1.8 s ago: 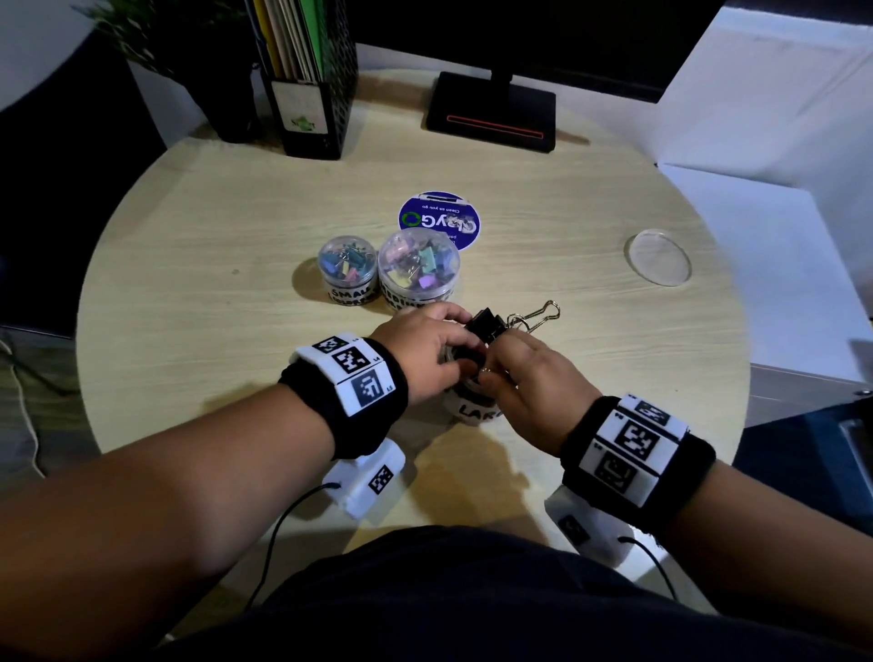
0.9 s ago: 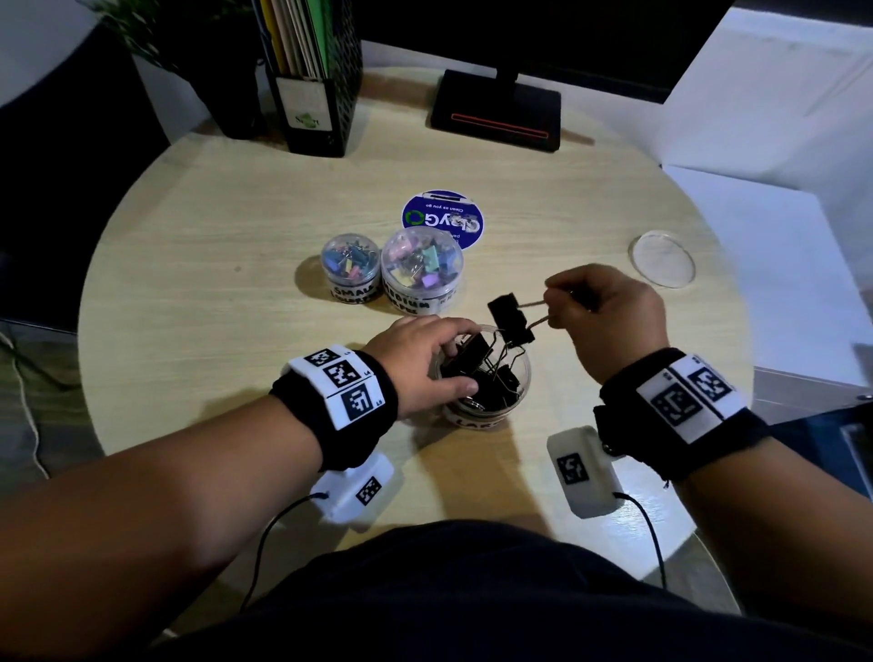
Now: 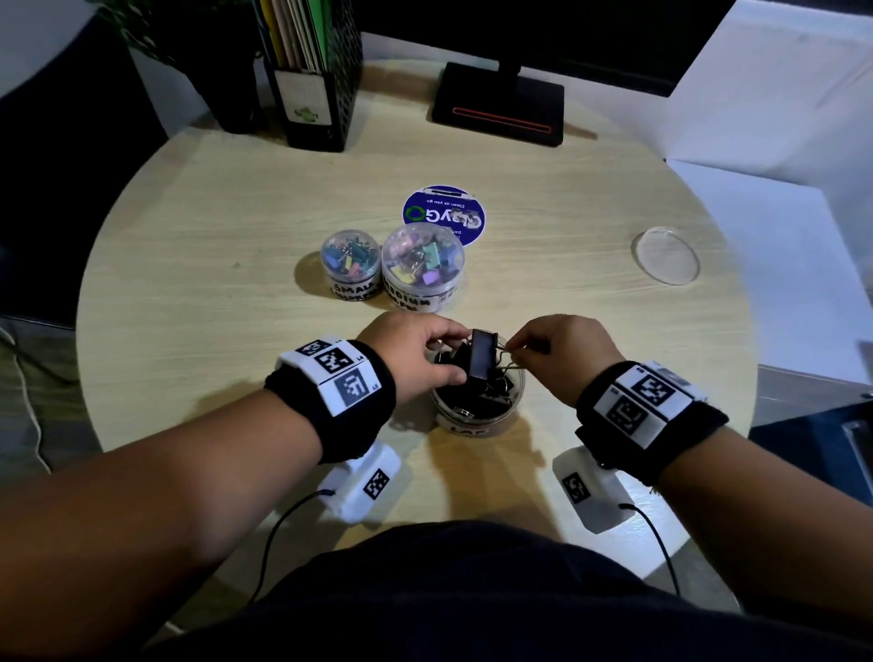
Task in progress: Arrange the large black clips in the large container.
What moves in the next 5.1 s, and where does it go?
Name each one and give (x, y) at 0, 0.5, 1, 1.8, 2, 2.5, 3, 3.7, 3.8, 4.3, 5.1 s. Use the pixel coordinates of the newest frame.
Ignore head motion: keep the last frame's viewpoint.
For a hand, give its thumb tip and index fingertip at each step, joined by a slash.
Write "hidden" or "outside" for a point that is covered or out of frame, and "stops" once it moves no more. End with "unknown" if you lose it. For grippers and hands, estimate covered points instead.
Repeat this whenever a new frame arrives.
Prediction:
large black binder clip: (482, 355) (495, 315) (472, 379) (482, 376) (499, 354) (504, 340) (555, 324) (540, 390) stops
large black binder clip: hidden hidden hidden hidden (497, 399) (508, 402) (518, 423) (515, 410) (519, 402) (567, 363) hidden
large black binder clip: hidden hidden hidden hidden (462, 371) (458, 366) (460, 369) (455, 358) (455, 358) (455, 363) (453, 338)
left hand: (465, 376)/(468, 328) (464, 376)/(468, 355) (442, 370)/(460, 337) (460, 400)/(482, 329) (460, 404)/(481, 342) (467, 383)/(464, 355) (471, 386)/(487, 371) (461, 384)/(471, 333) (461, 385)/(465, 324) (461, 391)/(462, 333) (460, 360)/(452, 325)
right hand: (513, 349)/(504, 346) (534, 322)/(523, 327) (505, 351)/(493, 350) (496, 367)/(475, 342) (507, 348)/(497, 322) (519, 338)/(504, 315) (562, 326)/(563, 319) (510, 364)/(536, 359) (486, 425)/(520, 384) (547, 375)/(572, 362) (466, 389)/(476, 363)

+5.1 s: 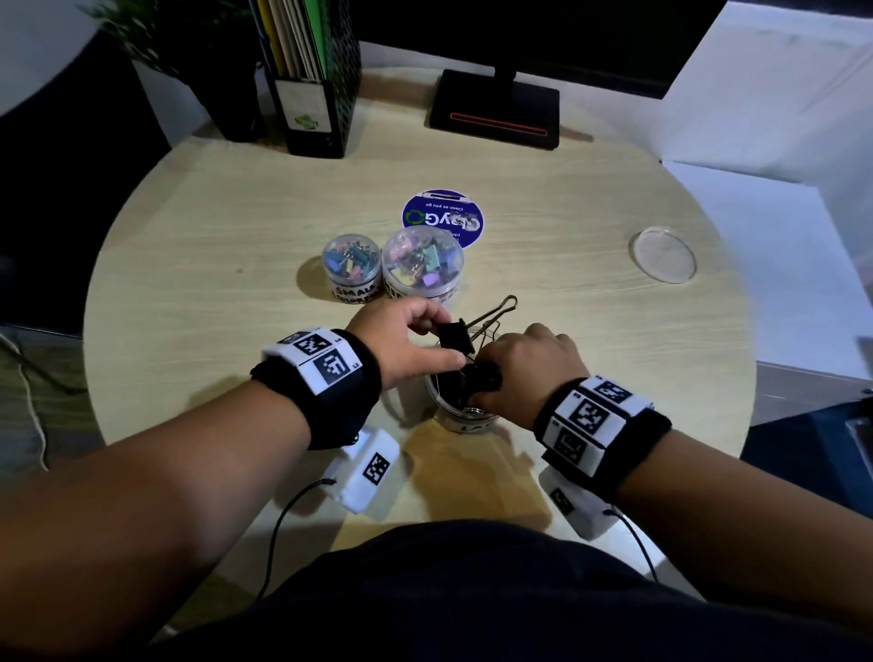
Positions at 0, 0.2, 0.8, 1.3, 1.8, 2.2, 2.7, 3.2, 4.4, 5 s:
large black binder clip: (482, 378) (482, 377) (572, 325) (584, 349) stops
large black binder clip: hidden hidden hidden hidden (477, 392) (463, 393) (481, 391) (487, 371) (483, 366) (475, 370)
left hand: (461, 359)/(453, 325) (462, 365)/(455, 327) (459, 351)/(446, 307) (465, 369)/(456, 321) (458, 373)/(452, 319) (454, 367)/(447, 316) (449, 364)/(438, 315) (459, 358)/(445, 314) stops
right hand: (467, 388)/(477, 363) (477, 365)/(486, 357) (548, 319)/(565, 313) (556, 348)/(563, 351) (545, 339)/(584, 308) (471, 402)/(471, 394) (510, 352)/(515, 362) (534, 326)/(533, 334) (510, 335)/(516, 307) (493, 376)/(494, 363)

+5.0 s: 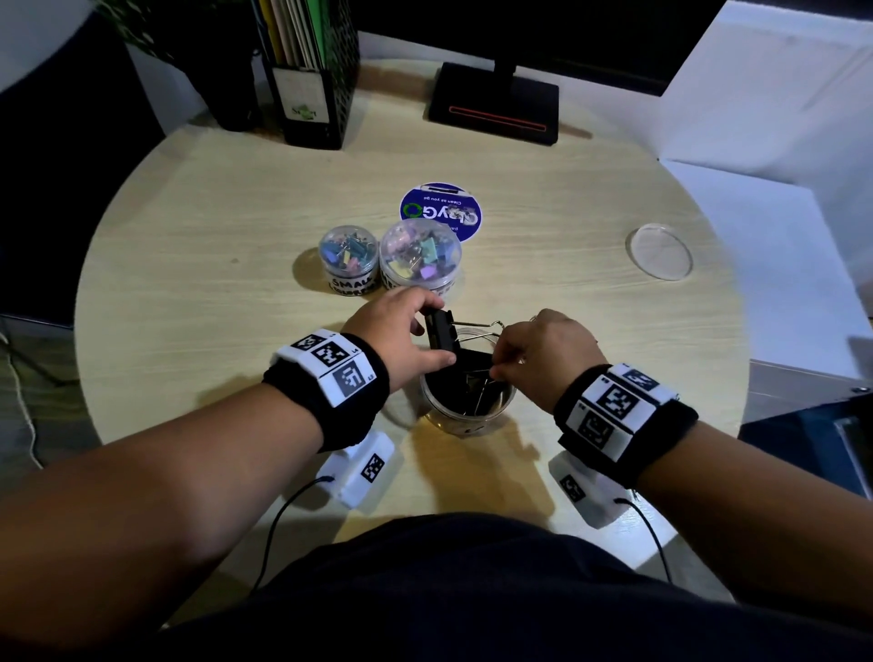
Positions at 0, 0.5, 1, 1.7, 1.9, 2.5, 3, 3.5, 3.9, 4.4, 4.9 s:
large clear container: (467, 389) (467, 389) (467, 389) (467, 389) (467, 389) (474, 394) (465, 394) (472, 387) (478, 374) (480, 375) (466, 390)
large black binder clip: (530, 353) (530, 353) (530, 353) (530, 353) (530, 353) (530, 353) (530, 353) (530, 353) (530, 353) (512, 313) (511, 309)
large black binder clip: (441, 332) (441, 333) (438, 320) (440, 317) (439, 322) (470, 352) (459, 374) (455, 360) (455, 360) (455, 360) hidden
large black binder clip: (583, 343) (583, 343) (583, 343) (583, 343) (583, 343) (583, 343) (583, 343) (572, 352) (566, 356) (575, 318) (552, 343)
left hand: (455, 359)/(443, 305) (455, 362)/(444, 308) (468, 348)/(443, 299) (458, 343)/(437, 296) (458, 348)/(440, 296) (460, 389)/(465, 304) (449, 407)/(458, 342) (460, 402)/(459, 345) (475, 412)/(472, 309) (479, 403)/(468, 308) (486, 354)/(489, 279)
right hand: (490, 369)/(491, 356) (482, 367)/(482, 359) (500, 337)/(495, 341) (488, 374)/(479, 371) (511, 343)/(499, 345) (481, 362)/(481, 345) (460, 380)/(457, 356) (520, 328)/(527, 317) (553, 372)/(554, 329) (544, 333)/(549, 294) (514, 371)/(516, 325)

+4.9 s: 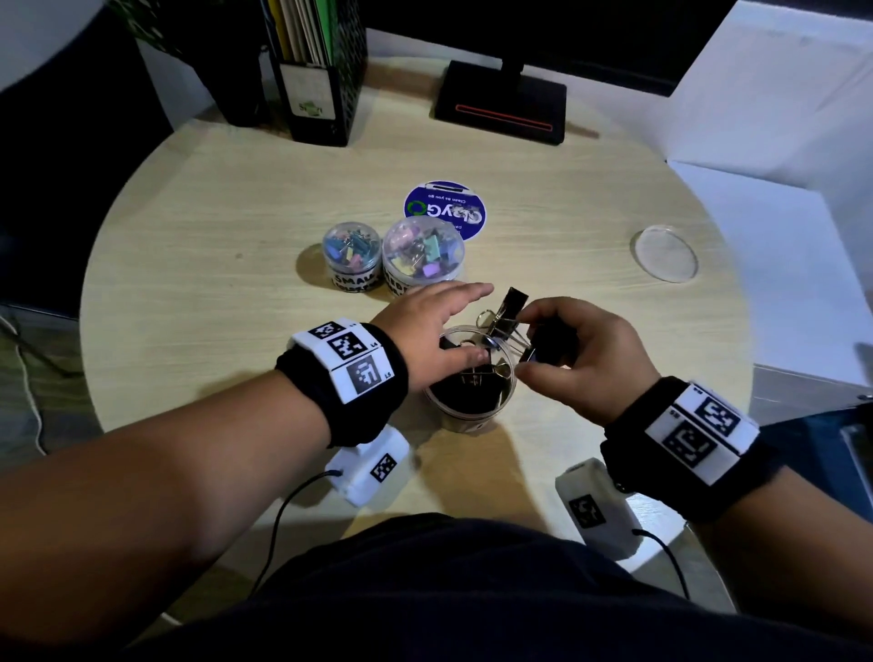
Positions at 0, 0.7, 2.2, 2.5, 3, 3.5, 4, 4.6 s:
large clear container: (471, 381) (471, 381) (471, 381) (471, 381) (471, 381) (471, 381) (452, 394) (454, 392)
large black binder clip: (510, 307) (500, 323) stops
large black binder clip: hidden (443, 320) (422, 334) (445, 327) (458, 345) (461, 351) (453, 362) (454, 364)
large black binder clip: (550, 341) (519, 358) (475, 381) (477, 385) hidden hidden hidden hidden
left hand: (486, 352)/(490, 278) (469, 323)/(452, 326) (454, 354)/(443, 339) (459, 354)/(460, 317) (464, 381)/(473, 327) (459, 376)/(470, 323) (454, 380)/(463, 338) (445, 411)/(464, 342)
right hand: (513, 369)/(516, 323) (484, 372)/(487, 338) (482, 363)/(489, 362) (478, 328)/(486, 286) (490, 361)/(487, 353) (476, 366)/(482, 361) (463, 366)/(474, 372) (468, 373)/(468, 371)

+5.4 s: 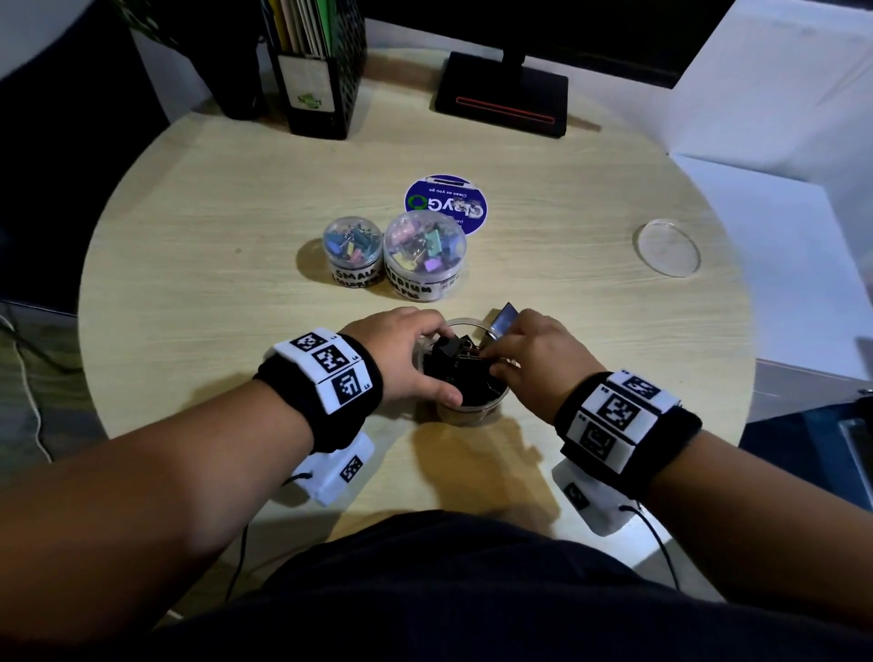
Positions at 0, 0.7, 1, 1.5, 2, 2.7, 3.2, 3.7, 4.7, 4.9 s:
large clear container: (467, 374) (461, 368) (465, 371) (470, 375) (474, 372) (474, 360) (470, 361) (468, 362) (477, 359) (487, 355)
large black binder clip: (503, 319) (503, 319) (503, 319) (503, 319) (503, 319) (523, 334) (475, 333) (468, 342) (482, 331) (492, 325)
left hand: (461, 402)/(455, 334) (462, 391)/(467, 311) (466, 388)/(462, 320) (455, 358)/(462, 329) (468, 362)/(460, 339) (479, 396)/(465, 310) (473, 396)/(464, 288) (477, 392)/(474, 320) (483, 397)/(482, 298) (497, 360)/(486, 287)
right hand: (491, 361)/(479, 348) (488, 347)/(497, 353) (489, 336)/(497, 336) (494, 351)/(484, 331) (491, 353)/(499, 347) (532, 355)/(536, 358) (477, 352)/(489, 349) (464, 378)/(458, 339) (490, 333)/(488, 313) (526, 327)/(528, 310)

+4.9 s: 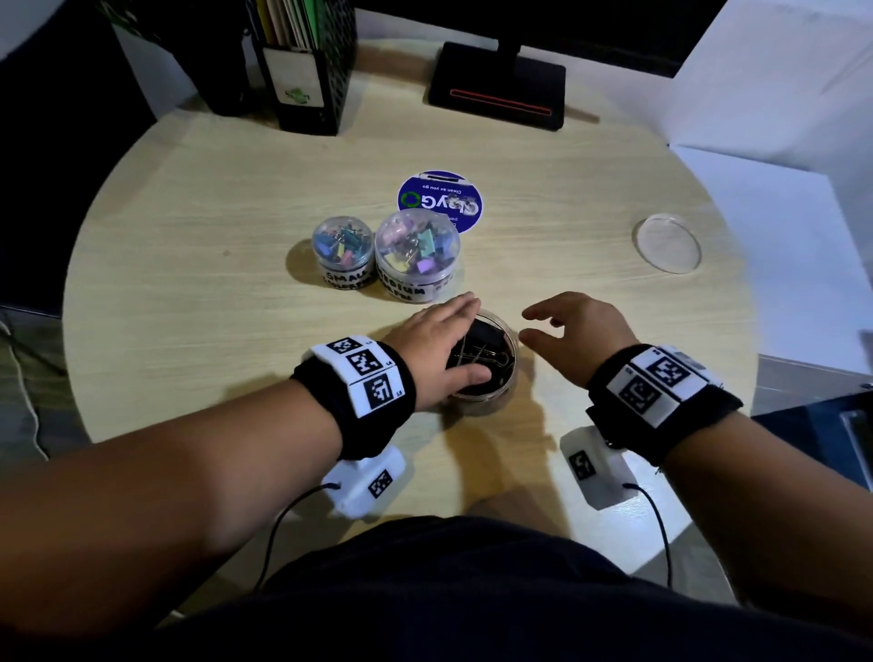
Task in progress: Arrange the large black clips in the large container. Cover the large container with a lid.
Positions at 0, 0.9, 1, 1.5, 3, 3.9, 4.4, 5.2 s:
large clear container: (479, 362) (497, 333) (501, 336) (561, 317) (482, 354) (460, 358) (458, 360) (483, 346)
clear round lid: (667, 243) (667, 243) (667, 243) (667, 243) (479, 345) (463, 348) (461, 349) (502, 325)
left hand: (490, 365)/(479, 289) (504, 335)/(486, 265) (511, 344)/(495, 275) (573, 320)/(547, 258) (469, 405)/(440, 301) (470, 379)/(454, 304) (467, 377)/(452, 310) (492, 404)/(483, 277)
right hand: (521, 330)/(523, 312) (568, 353)/(565, 322) (571, 351)/(564, 319) (613, 305)/(612, 268) (507, 310)/(494, 286) (444, 398)/(462, 292) (447, 398)/(445, 297) (483, 367)/(486, 252)

